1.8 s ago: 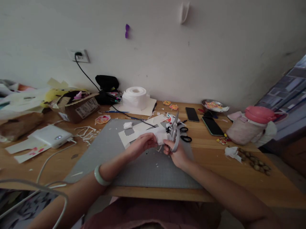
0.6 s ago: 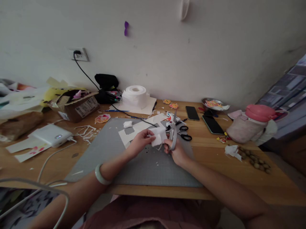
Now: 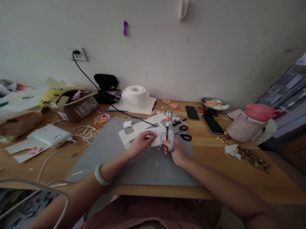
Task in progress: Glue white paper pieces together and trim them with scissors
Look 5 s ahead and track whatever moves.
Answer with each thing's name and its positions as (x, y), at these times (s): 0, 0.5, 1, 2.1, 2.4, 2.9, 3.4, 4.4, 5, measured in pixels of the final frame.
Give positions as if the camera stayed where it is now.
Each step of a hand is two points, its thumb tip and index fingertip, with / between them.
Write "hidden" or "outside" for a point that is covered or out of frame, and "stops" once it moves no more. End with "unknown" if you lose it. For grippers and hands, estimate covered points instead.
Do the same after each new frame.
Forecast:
large white-handled scissors: (171, 132) (170, 132) (163, 132) (156, 134) stops
soft white paper piece: (158, 137) (158, 137) (145, 123) (127, 118) (128, 118) (128, 115) (127, 115) (136, 118) (136, 119)
left hand: (156, 138)/(156, 138) (156, 143)/(159, 137) (142, 127)/(142, 119) (122, 115)/(116, 109) (124, 116)/(119, 110) (127, 118)/(121, 110) (128, 118)/(121, 110) (137, 122)/(132, 113) (137, 123)/(132, 113)
right hand: (162, 142)/(165, 140) (162, 142)/(164, 141) (162, 140)/(161, 140) (164, 147)/(157, 146) (164, 149)/(156, 147) (163, 150)/(155, 147) (162, 148)/(156, 147) stops

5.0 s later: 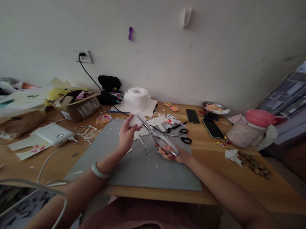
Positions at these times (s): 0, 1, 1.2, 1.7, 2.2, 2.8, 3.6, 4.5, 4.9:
right hand: (163, 148)/(157, 149) (164, 148)/(156, 148) (165, 146)/(155, 148) (163, 147)/(154, 147) (162, 148)/(154, 147) (167, 146)/(156, 148) (164, 152)/(153, 147) (160, 160)/(154, 149) (157, 160)/(157, 152)

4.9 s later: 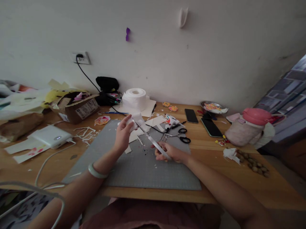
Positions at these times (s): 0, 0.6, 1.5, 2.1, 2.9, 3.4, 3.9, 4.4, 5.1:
left hand: (134, 123)/(132, 114) (135, 124)/(130, 114) (138, 125)/(133, 115) (138, 125)/(132, 115) (139, 127)/(133, 114) (139, 127)/(133, 115) (139, 127)/(133, 115) (139, 128)/(134, 115) (135, 127)/(132, 118)
right hand: (156, 160)/(156, 152) (157, 153)/(153, 150) (158, 156)/(152, 149) (158, 157)/(152, 148) (162, 147)/(150, 147) (159, 153)/(152, 148) (158, 157)/(152, 149) (162, 148)/(153, 147) (164, 142)/(154, 148)

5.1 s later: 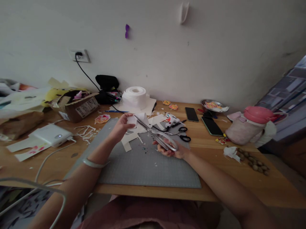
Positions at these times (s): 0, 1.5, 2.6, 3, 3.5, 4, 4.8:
left hand: (136, 125)/(132, 116) (134, 125)/(135, 114) (135, 126)/(138, 116) (138, 127)/(140, 118) (137, 126)/(136, 117) (135, 123)/(132, 120) (135, 122)/(132, 118)

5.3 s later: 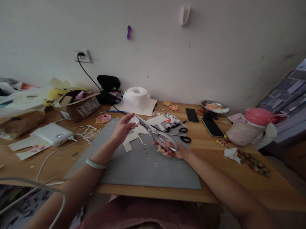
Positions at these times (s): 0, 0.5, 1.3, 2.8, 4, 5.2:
left hand: (137, 124)/(135, 115) (137, 125)/(136, 116) (138, 126)/(137, 118) (137, 126)/(136, 120) (137, 126)/(136, 120) (136, 124)/(134, 122)
right hand: (162, 146)/(155, 147) (164, 145)/(156, 147) (163, 145)/(154, 147) (160, 152)/(154, 147) (160, 153)/(154, 148) (158, 151)/(153, 146)

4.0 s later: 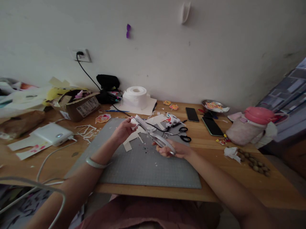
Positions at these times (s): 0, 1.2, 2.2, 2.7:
right hand: (160, 153)/(154, 147) (158, 150)/(153, 145) (170, 132)/(169, 123) (170, 131)/(169, 124)

